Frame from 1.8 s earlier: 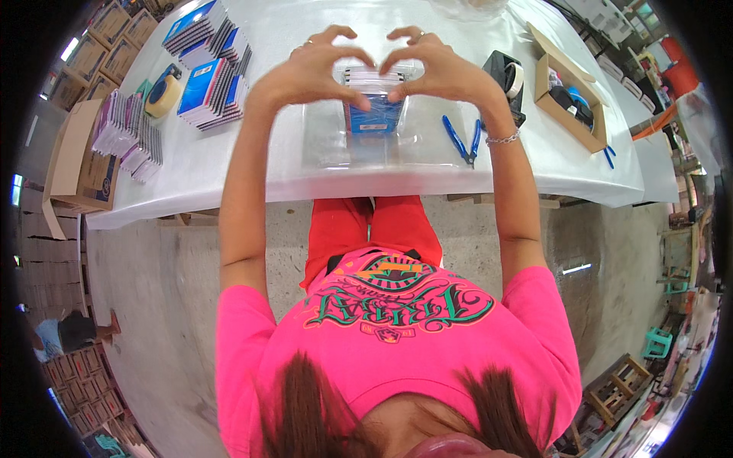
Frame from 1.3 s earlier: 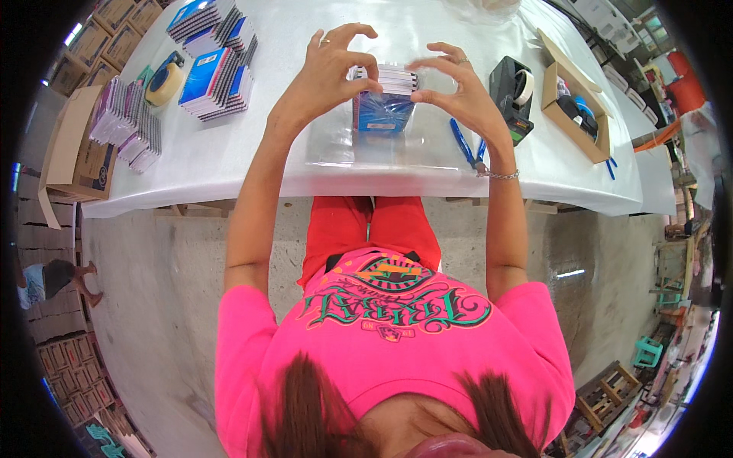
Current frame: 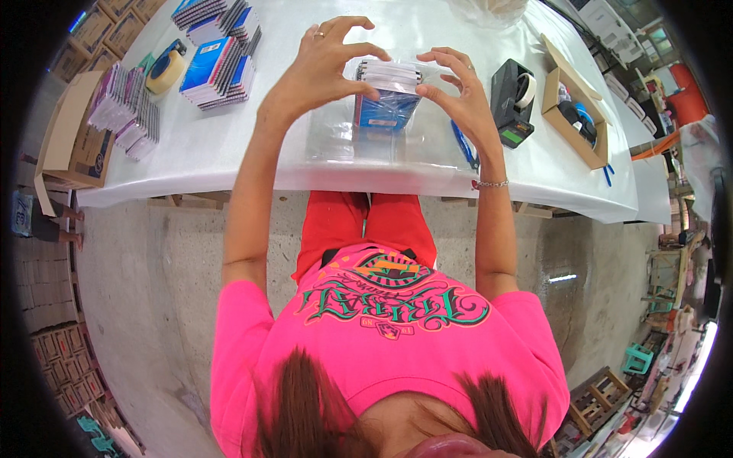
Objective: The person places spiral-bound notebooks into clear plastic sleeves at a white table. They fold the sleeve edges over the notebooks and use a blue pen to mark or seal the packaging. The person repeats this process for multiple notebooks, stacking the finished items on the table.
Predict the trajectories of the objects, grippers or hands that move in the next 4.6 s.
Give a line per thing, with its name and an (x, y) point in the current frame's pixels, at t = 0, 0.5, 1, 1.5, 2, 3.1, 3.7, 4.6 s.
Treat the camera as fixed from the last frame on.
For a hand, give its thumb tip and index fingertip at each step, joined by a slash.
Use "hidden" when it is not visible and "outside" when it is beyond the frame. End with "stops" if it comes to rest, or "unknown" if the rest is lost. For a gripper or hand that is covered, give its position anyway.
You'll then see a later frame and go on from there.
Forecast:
left hand: (375, 80)/(372, 67) (369, 65)/(368, 59) (375, 100)/(353, 69) (378, 89)/(381, 80) (388, 80)/(384, 75) (380, 73)/(386, 69) (380, 98)/(389, 86) (391, 93)/(393, 87)
right hand: (417, 92)/(422, 64) (396, 112)/(444, 37) (397, 122)/(435, 79) (394, 97)/(404, 79) (403, 84)/(408, 82) (399, 93)/(395, 72) (442, 88)/(453, 68) (541, 132)/(538, 138)

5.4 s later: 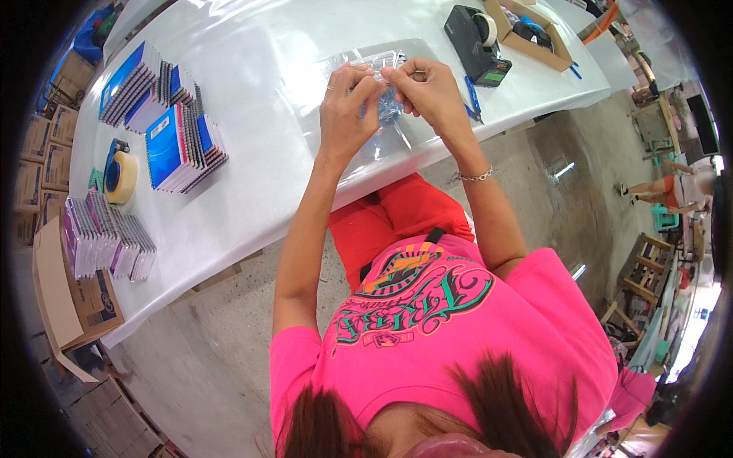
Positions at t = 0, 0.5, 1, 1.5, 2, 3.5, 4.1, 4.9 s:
plastic-wrapped bundle of spiral notebooks: (381, 92) (381, 90) (379, 87) (265, 85) (64, 230) (66, 233) (66, 233) hidden
stack of blue spiral notebooks: (174, 147) (174, 147) (174, 147) (174, 147) (174, 147) (248, 117) (373, 86) (368, 90)
left hand: (375, 89)/(379, 87) (385, 97)/(383, 65) (388, 88)/(376, 57) (268, 117)/(240, 45) (72, 248)/(47, 237) (249, 140)/(243, 139) (375, 101)/(374, 108) (356, 84)/(318, 81)
right hand: (385, 71)/(397, 87) (384, 72)/(396, 88) (381, 92)/(405, 101) (420, 89)/(436, 100) (397, 83)/(418, 88) (269, 106)/(266, 108) (389, 77)/(384, 85) (391, 80)/(389, 68)

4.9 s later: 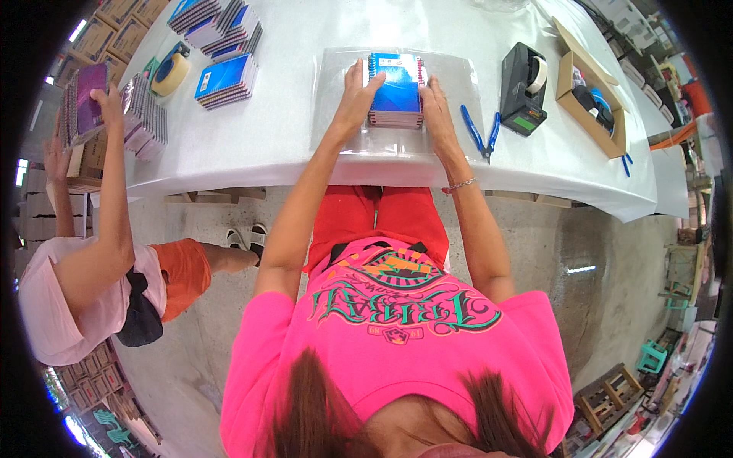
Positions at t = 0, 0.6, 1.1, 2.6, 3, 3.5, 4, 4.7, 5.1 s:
blue-handled cutting pliers: (482, 136) (480, 130) (493, 124) (505, 135) (501, 139) (478, 135) stops
left hand: (383, 78)/(358, 64) (460, 129)/(457, 123) (474, 148)/(463, 138) (465, 132)/(459, 122) (459, 122)/(445, 122) (473, 124)/(465, 116) (409, 133)/(427, 135) (376, 139)/(389, 137) (335, 92)/(323, 85)
right hand: (421, 87)/(430, 78) (480, 133)/(491, 124) (488, 138)/(493, 137) (499, 149)/(505, 145) (502, 153)/(506, 146) (482, 106)/(483, 98) (469, 105)/(478, 90) (435, 85)/(419, 67) (457, 90)/(455, 76)

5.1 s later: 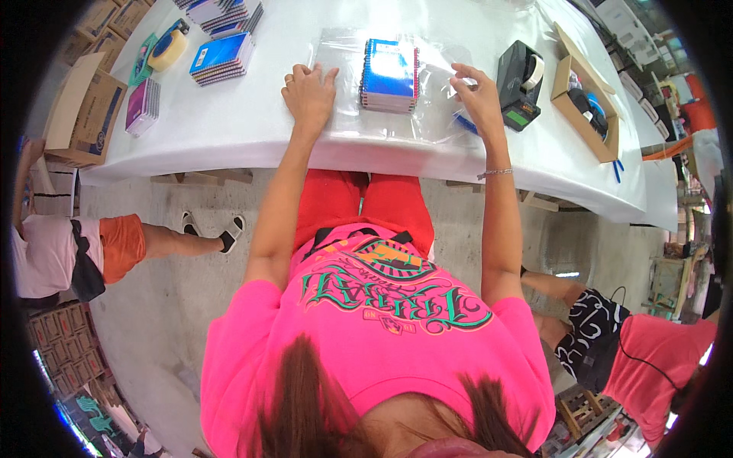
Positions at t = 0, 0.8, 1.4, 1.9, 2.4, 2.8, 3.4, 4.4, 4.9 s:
left hand: (331, 75)/(320, 67) (331, 66)/(324, 64) (334, 56)/(317, 57) (354, 37)/(345, 49) (366, 46)/(350, 50) (366, 45)/(353, 48) (369, 40)/(359, 50) (375, 66)/(377, 60) (391, 97)/(396, 56)
right hand: (453, 81)/(453, 68) (455, 73)/(451, 65) (448, 70)/(460, 60) (432, 57)/(433, 63) (444, 58)/(453, 61) (451, 68)/(463, 69) (437, 51)/(435, 61) (401, 60)/(399, 63) (401, 53)/(401, 62)

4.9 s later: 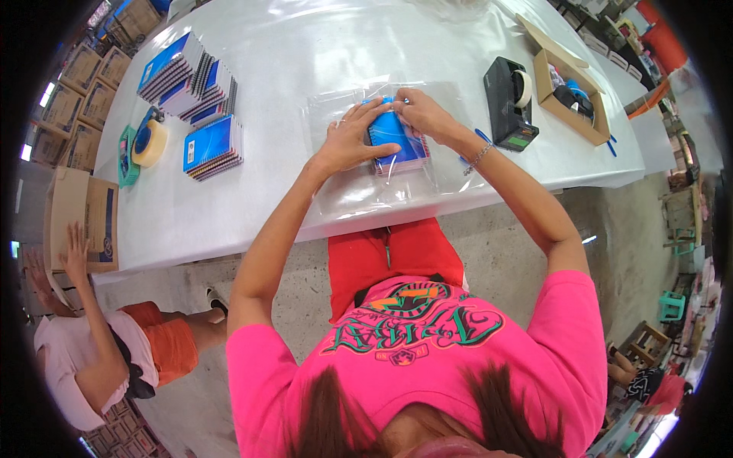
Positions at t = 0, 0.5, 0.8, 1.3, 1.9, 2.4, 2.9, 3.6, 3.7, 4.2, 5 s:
left hand: (397, 154)/(389, 107) (402, 155)/(393, 107) (401, 146)/(391, 97) (390, 142)/(378, 113) (393, 140)/(379, 112) (393, 138)/(378, 112) (394, 139)/(381, 112) (394, 141)/(377, 111) (393, 137)/(379, 111) (384, 122)/(354, 112) (394, 146)/(347, 105)
right hand: (394, 103)/(395, 112) (410, 117)/(403, 114) (406, 142)/(392, 110) (499, 90)/(513, 80) (527, 109)/(526, 118) (527, 110)/(522, 114) (530, 140)/(526, 144) (384, 123)/(395, 122) (382, 126)/(394, 122) (400, 108)/(420, 106) (409, 143)/(431, 93)

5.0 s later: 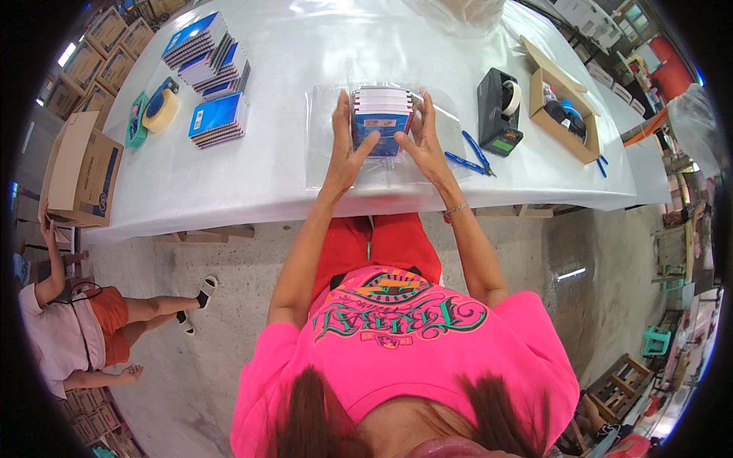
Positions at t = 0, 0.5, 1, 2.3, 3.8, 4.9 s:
left hand: (380, 134)/(343, 94) (377, 120)/(371, 100) (373, 105)/(371, 101) (374, 119)/(379, 103) (383, 122)/(387, 115) (375, 134)/(397, 102)
right hand: (395, 132)/(421, 91) (395, 126)/(399, 106) (395, 105)/(399, 105) (393, 121)/(388, 99) (506, 156)/(502, 164) (390, 115)/(393, 135)

